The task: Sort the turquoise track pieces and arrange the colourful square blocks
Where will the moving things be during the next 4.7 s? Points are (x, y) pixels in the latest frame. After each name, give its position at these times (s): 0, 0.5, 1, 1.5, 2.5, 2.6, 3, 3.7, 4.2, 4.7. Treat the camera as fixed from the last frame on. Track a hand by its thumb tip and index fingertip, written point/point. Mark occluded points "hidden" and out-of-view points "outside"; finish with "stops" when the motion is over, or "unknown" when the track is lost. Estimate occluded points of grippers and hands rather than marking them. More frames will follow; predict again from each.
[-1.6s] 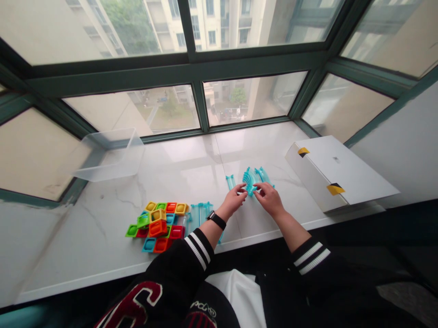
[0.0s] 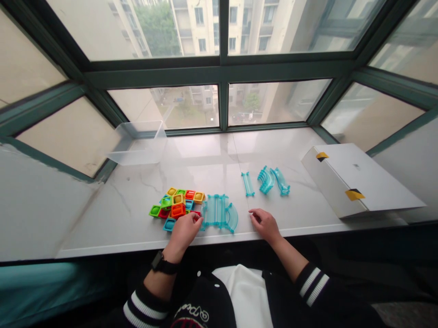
curved turquoise track piece: (233, 217) (233, 217) (233, 217) (234, 205) (242, 197) (243, 197) (258, 186) (268, 178) stops
left hand: (202, 218)/(200, 224) (204, 220)/(201, 224) (217, 220)/(212, 223) (238, 217)/(237, 212) (240, 211)/(240, 206) (242, 210)/(242, 205) (256, 206)/(258, 195) (269, 198)/(268, 182) (269, 191)/(268, 177) (268, 192)/(267, 178)
right hand: (252, 216)/(249, 214) (252, 216)/(249, 214) (252, 216)/(249, 212) (237, 229)/(234, 215) (248, 218)/(246, 211) (250, 217)/(248, 212) (263, 206)/(262, 202) (275, 190)/(273, 187) (275, 185)/(271, 182) (274, 185)/(270, 183)

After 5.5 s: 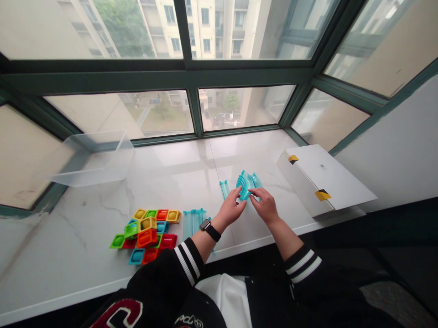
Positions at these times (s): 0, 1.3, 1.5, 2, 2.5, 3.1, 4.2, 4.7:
straight turquoise track piece: (198, 220) (197, 225) (197, 227) (194, 229) (206, 226) (216, 221) (225, 198) (226, 191)
left hand: (245, 202)/(244, 187) (205, 251)/(207, 244) (204, 250)/(205, 248) (200, 249)/(195, 249) (211, 249)/(204, 247) (217, 248)/(214, 243) (227, 215)/(223, 214) (227, 203)/(225, 204)
right hand: (251, 195)/(247, 191) (218, 235)/(215, 229) (219, 235)/(214, 230) (220, 234)/(217, 224) (213, 244)/(211, 239) (217, 240)/(220, 240) (233, 215)/(231, 208) (236, 216)/(234, 207)

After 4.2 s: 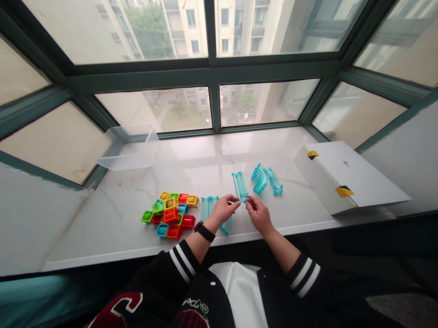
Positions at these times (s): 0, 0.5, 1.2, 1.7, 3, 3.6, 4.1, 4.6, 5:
left hand: (242, 203)/(238, 202) (242, 193)/(239, 194) (240, 194)/(239, 193) stops

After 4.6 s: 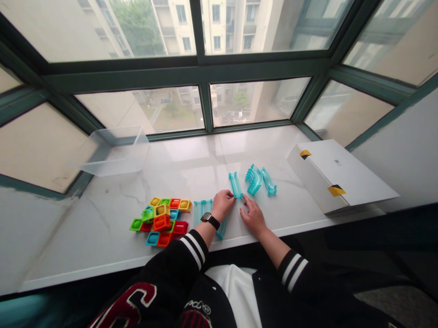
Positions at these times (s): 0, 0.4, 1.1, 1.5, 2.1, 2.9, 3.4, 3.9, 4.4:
curved turquoise track piece: (221, 229) (221, 229) (221, 229) (221, 229) (221, 224) (227, 214) (229, 213) (236, 204) (257, 181)
left hand: (234, 198)/(233, 198) (235, 199)/(233, 198) (194, 216)/(195, 213) (202, 236)/(205, 228) (207, 234)/(214, 223) (210, 233)/(216, 223) (210, 233)/(214, 223) (233, 213)/(235, 209) (255, 190)/(256, 188)
right hand: (243, 208)/(243, 194) (243, 208)/(243, 194) (244, 208)/(243, 195) (246, 209)/(245, 203) (230, 225)/(227, 225) (234, 225)/(231, 211) (234, 225)/(232, 209) (241, 217)/(240, 203) (264, 194)/(260, 189)

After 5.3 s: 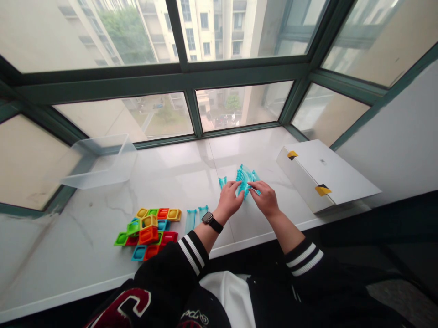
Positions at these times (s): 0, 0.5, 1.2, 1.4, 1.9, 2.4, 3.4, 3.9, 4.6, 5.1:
straight turquoise track piece: (203, 210) (203, 210) (203, 210) (203, 210) (203, 210) (203, 210) (204, 230) (208, 234) (206, 232) (207, 228)
straight turquoise track piece: (190, 220) (190, 220) (190, 220) (190, 220) (190, 220) (190, 220) (196, 226) (194, 228) (196, 234) (196, 234)
left hand: (243, 192)/(243, 182) (242, 192)/(243, 183) (242, 192)/(244, 183) (242, 192)/(243, 183) (241, 192)/(241, 183) (192, 223)/(192, 211) (202, 242)/(206, 233) (202, 241)/(205, 231) (208, 243)/(210, 235) (216, 237)/(214, 226)
right hand: (251, 188)/(247, 184) (251, 188)/(247, 185) (250, 190)/(247, 184) (250, 189)/(247, 185) (251, 190)/(248, 183) (249, 217)/(245, 212) (222, 235)/(218, 230) (228, 238)/(223, 235) (225, 237)/(221, 233) (224, 236)/(219, 231)

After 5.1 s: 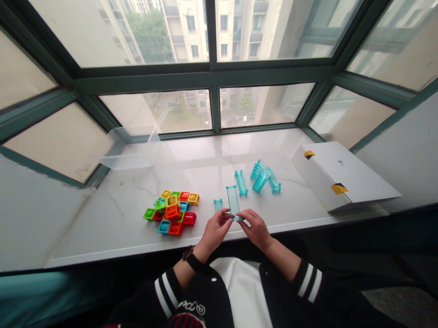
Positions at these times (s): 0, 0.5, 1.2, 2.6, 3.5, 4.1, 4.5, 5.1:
straight turquoise track piece: (233, 202) (234, 189) (241, 170) (247, 168) stops
left hand: (232, 220)/(230, 211) (232, 210)/(230, 203) (237, 189)/(235, 184) (241, 187)/(239, 180) (242, 190)/(240, 181) (240, 191)/(242, 182) (240, 192)/(241, 183) (241, 191)/(244, 189)
right hand: (240, 220)/(235, 215) (245, 214)/(242, 204) (252, 207)/(248, 203) stops

